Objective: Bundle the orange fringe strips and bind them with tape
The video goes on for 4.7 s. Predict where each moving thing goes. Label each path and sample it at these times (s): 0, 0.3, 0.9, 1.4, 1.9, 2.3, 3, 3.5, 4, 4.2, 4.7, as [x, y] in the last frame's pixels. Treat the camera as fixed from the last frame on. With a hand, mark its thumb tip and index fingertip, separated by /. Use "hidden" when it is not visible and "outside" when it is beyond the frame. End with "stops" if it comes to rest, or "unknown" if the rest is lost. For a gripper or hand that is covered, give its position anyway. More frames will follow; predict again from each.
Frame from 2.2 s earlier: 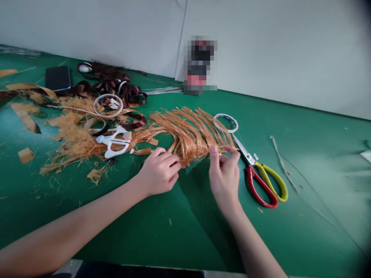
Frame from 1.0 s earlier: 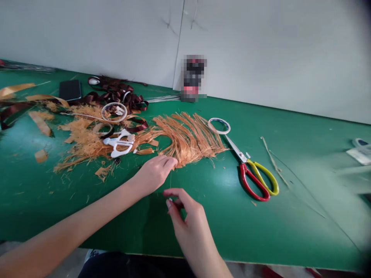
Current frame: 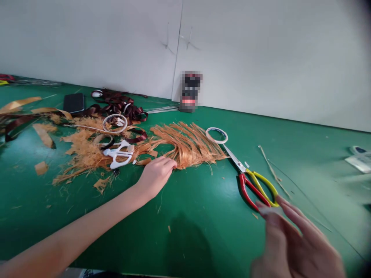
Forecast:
thin white tape roll: [115, 124] [115, 124] [115, 124] [115, 124] [115, 124] [115, 124] [115, 124] [114, 128] [111, 136] [117, 129] [114, 124]
small white piece of tape: [209, 186] [220, 178] [189, 166] [187, 168] [185, 169] [188, 168] [189, 169] [188, 171] [197, 169] [194, 167] [199, 168]
left hand: [172, 166]/[177, 168] [181, 165]/[193, 158] [184, 164]/[185, 165] [183, 166]/[184, 167] [185, 165]/[185, 168] [184, 165]/[183, 167] [178, 157]/[175, 154] [125, 132]/[116, 142] [101, 139]/[96, 142] [99, 136]/[101, 136] [125, 111]/[124, 111]

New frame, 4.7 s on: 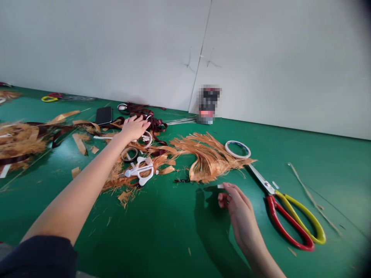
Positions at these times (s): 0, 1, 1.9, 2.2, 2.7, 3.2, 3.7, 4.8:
white tape roll with blue-printed core: [238, 150] [238, 150] [253, 133] [258, 129] [227, 163] [185, 135] [150, 136] [152, 140]
small white piece of tape: [221, 186] [236, 176] [274, 141] [289, 128] [279, 162] [258, 208] [239, 184] [234, 188]
left hand: [147, 124]/[145, 124] [150, 129]/[154, 127] [149, 149]/[153, 147] [155, 151]/[159, 151] [212, 183]/[210, 173] [175, 135]/[175, 132] [163, 142]/[165, 136] [203, 199]/[206, 189]
right hand: [225, 183]/[222, 187] [244, 172]/[239, 172] [277, 127]/[260, 126] [295, 128]/[265, 125] [278, 154]/[244, 157] [258, 195]/[247, 197] [244, 188]/[244, 185] [237, 190]/[233, 183]

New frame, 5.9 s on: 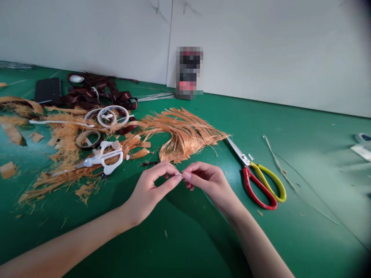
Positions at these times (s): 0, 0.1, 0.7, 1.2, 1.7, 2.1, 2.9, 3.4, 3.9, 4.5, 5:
small white piece of tape: [181, 175] [181, 176] [182, 173] [181, 170] [180, 177] [180, 176] [178, 177] [177, 173] [175, 173] stops
left hand: [180, 176]/[180, 183] [180, 177]/[181, 183] [175, 171]/[176, 178] [165, 167]/[170, 167] [173, 176]/[178, 175] [172, 176]/[181, 176] [173, 174]/[175, 178] [172, 173]/[174, 174] [173, 177]/[179, 173] [168, 172]/[172, 173] [169, 170]/[172, 172]
right hand: [184, 176]/[184, 176] [184, 175]/[184, 177] [191, 170]/[185, 181] [185, 173]/[187, 176] [180, 181]/[181, 181] [181, 180]/[180, 182] [179, 181]/[180, 185] [178, 178]/[177, 181] [179, 180]/[177, 187] [178, 179]/[175, 178] [181, 179]/[174, 176]

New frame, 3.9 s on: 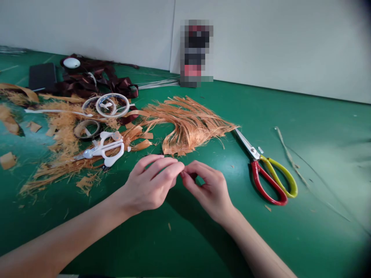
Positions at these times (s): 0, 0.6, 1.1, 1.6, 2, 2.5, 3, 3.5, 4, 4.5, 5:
small white piece of tape: [180, 166] [177, 166] [178, 164] [177, 162] [179, 165] [179, 169] [179, 171] [179, 171] [179, 171] [183, 167] [211, 143]
left hand: [177, 170]/[184, 167] [172, 165]/[177, 167] [173, 163]/[176, 166] [174, 167]/[178, 169] [173, 175]/[183, 175] [173, 180]/[184, 182] [176, 171]/[180, 173] [175, 174]/[182, 173] [175, 170]/[176, 174] [172, 157]/[176, 166] [153, 138]/[164, 151]
right hand: [184, 174]/[181, 181] [183, 173]/[180, 172] [186, 172]/[179, 169] [184, 173]/[178, 172] [184, 176]/[179, 181] [185, 176]/[178, 182] [184, 176]/[179, 184] [182, 177]/[178, 183] [184, 176]/[179, 184] [192, 171]/[187, 177] [215, 145]/[209, 148]

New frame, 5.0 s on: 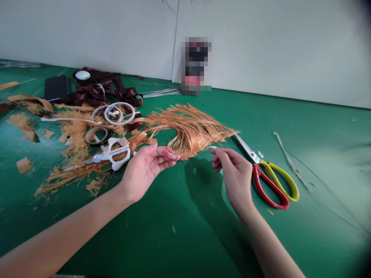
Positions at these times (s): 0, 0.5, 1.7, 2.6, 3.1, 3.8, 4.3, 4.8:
small white piece of tape: [212, 148] [210, 138] stops
left hand: [158, 144]/[169, 156] [161, 146]/[170, 156] [170, 159]/[184, 159] [183, 182]/[187, 168] [183, 181]/[185, 170] [183, 181]/[184, 169] [183, 181]/[184, 169] [176, 171]/[182, 161]
right hand: [216, 150]/[211, 153] [245, 120]/[258, 110] [191, 153]/[207, 148] [190, 156]/[199, 151] [191, 157]/[195, 155] [194, 154]/[208, 152] [200, 161]/[188, 159] [189, 159]/[183, 158]

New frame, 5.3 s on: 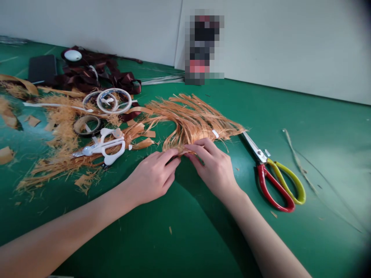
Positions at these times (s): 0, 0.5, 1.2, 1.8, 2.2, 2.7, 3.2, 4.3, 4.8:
small white piece of tape: [216, 134] [216, 134] [216, 134] [216, 134] [216, 134] [216, 134] [216, 134] hidden [224, 131]
left hand: [173, 169]/[181, 161] [174, 166]/[182, 157] [176, 167]/[186, 154] [169, 163]/[180, 159] [164, 162]/[173, 158] [170, 155]/[172, 155] [168, 155]/[174, 156] [170, 156]/[173, 155] [169, 152]/[172, 153]
right hand: [191, 152]/[184, 149] [190, 151]/[189, 148] [191, 149]/[187, 150] [197, 150]/[187, 149] [189, 151]/[184, 153] [180, 156]/[177, 157] [180, 153]/[178, 157] [211, 142]/[206, 142] [233, 131]/[230, 133]

